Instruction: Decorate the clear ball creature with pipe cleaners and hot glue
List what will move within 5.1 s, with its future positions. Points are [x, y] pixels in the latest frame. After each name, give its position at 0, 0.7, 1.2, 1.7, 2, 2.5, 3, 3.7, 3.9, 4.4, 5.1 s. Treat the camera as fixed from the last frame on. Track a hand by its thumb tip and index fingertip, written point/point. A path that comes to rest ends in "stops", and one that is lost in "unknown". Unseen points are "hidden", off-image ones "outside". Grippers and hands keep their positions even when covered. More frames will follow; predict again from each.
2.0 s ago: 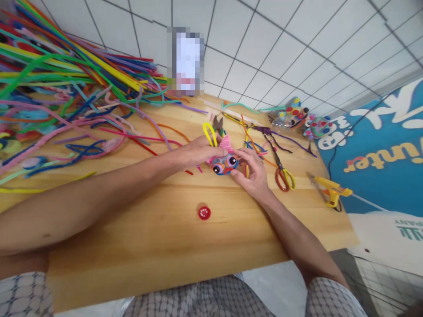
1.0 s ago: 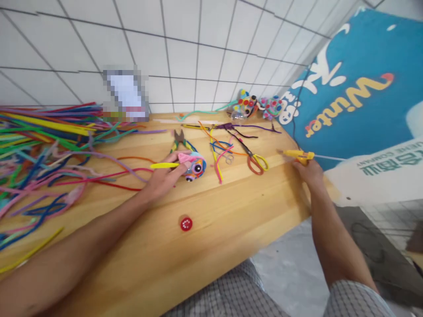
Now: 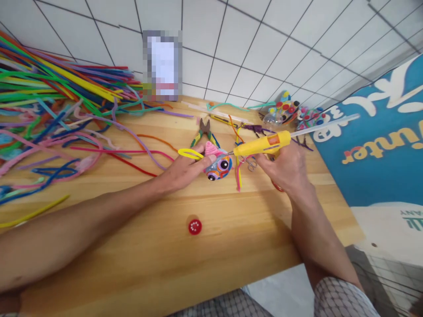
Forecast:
yellow hot glue gun: [266, 145] [261, 147] [262, 146] [262, 148] [263, 146] [263, 146] [263, 146] [277, 141] [318, 136] [316, 168] [316, 170]
right hand: [256, 152]/[261, 150] [252, 152]/[257, 152] [256, 154]/[258, 153] [255, 155]/[257, 156] [256, 155]/[257, 156] [256, 155]/[257, 155] [258, 155]/[259, 156] [260, 150]/[268, 156] [293, 144]/[294, 142] [307, 173]/[310, 172] [242, 161]/[230, 155]

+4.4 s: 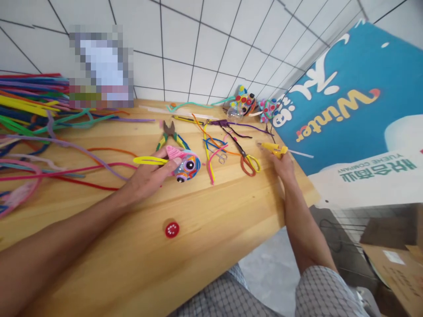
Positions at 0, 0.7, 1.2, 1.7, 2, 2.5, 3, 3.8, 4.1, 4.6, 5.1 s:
small silver scissors: [222, 157] hidden hidden hidden hidden hidden hidden hidden hidden [230, 170] [232, 171]
left hand: [179, 157]/[185, 154] [180, 159]/[182, 158] [180, 159]/[185, 156] [181, 159]/[184, 159] [183, 161]/[184, 159] [182, 159]/[182, 159] [182, 160]/[181, 160] [183, 162]/[183, 161] stops
right hand: [270, 155]/[273, 154] [204, 156]/[191, 153] [198, 157]/[181, 156] [199, 159]/[182, 159] [198, 159]/[184, 159] [197, 162]/[184, 161] [195, 162]/[183, 162] [220, 156]/[217, 155] [222, 161]/[224, 161] [228, 175]/[232, 173] [229, 179]/[234, 182]

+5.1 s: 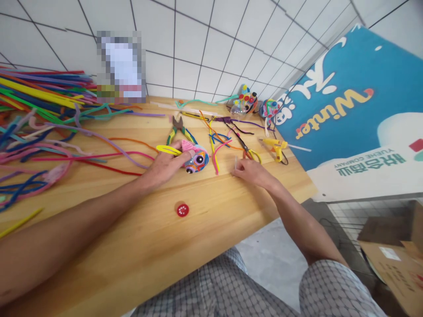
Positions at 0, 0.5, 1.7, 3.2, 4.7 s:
small silver scissors: [236, 163] [224, 158] [208, 153] [207, 153] [215, 147]
right hand: [233, 171]/[238, 173] [222, 162]/[229, 162] [212, 156]/[205, 155] [212, 156]/[203, 154] [219, 151]/[211, 146]

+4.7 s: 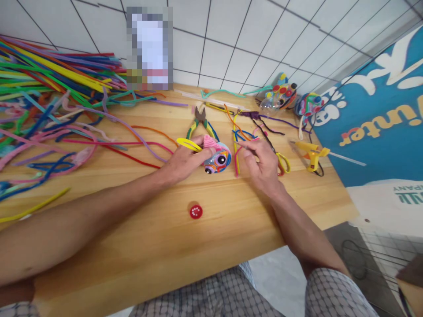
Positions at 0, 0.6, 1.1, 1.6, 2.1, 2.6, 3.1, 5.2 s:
clear ball creature with pink ears and yellow loop: [217, 157] [217, 158] [216, 157] [222, 153] [217, 144] [204, 106] [239, 77] [256, 70]
small silver scissors: [241, 147] hidden hidden hidden hidden hidden hidden [252, 155]
left hand: [216, 150]/[216, 151] [217, 150]/[218, 149] [219, 150]/[220, 149] [213, 133]/[220, 138] [212, 134]/[211, 138] [198, 81]/[194, 94] [241, 46]/[225, 55] unknown
right hand: [244, 152]/[236, 146] [228, 167]/[217, 150] [219, 174]/[218, 150] [222, 169]/[227, 143] [215, 164]/[228, 135] [204, 130]/[217, 95] [231, 110]/[249, 64] [260, 101]/[264, 46]

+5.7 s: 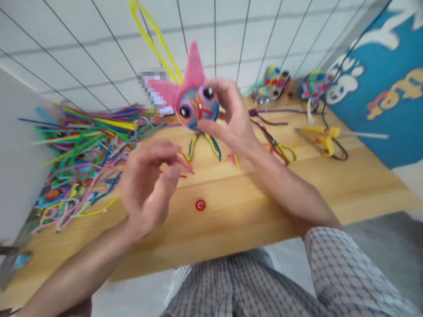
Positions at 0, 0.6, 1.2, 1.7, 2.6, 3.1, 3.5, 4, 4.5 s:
clear ball creature with pink ears and yellow loop: [198, 103] [184, 127] [181, 126] [190, 133] [194, 135] [189, 134] [188, 133] [186, 131] [187, 128]
left hand: [174, 149]/[168, 136] [174, 118]/[178, 117] [173, 121]/[173, 115] [186, 128]/[185, 119] [188, 128]/[188, 125] [178, 126]/[180, 124] [179, 126]/[184, 123] [179, 122]/[186, 123] [178, 123]/[182, 119]
right hand: [197, 123]/[204, 84] [186, 147]/[190, 113] [194, 124]/[198, 109] [202, 117]/[207, 124] [213, 112]/[217, 118] [242, 103]/[241, 98] [199, 139]/[186, 125] [198, 139]/[188, 121] [199, 140]/[187, 116]

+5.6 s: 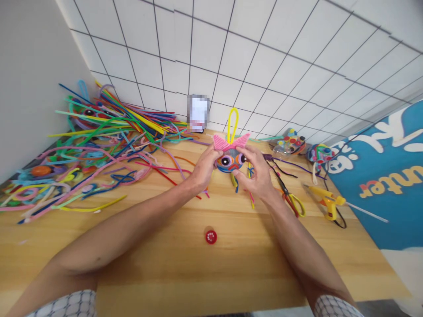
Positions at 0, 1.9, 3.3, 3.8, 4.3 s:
clear ball creature with pink ears and yellow loop: [231, 158] [226, 165] stops
left hand: [226, 153]/[227, 149] [207, 134]/[201, 126] [278, 315]/[284, 264] [240, 224]/[237, 228] [239, 223]/[237, 228]
right hand: [232, 170]/[234, 149] [264, 178]/[259, 175] unknown

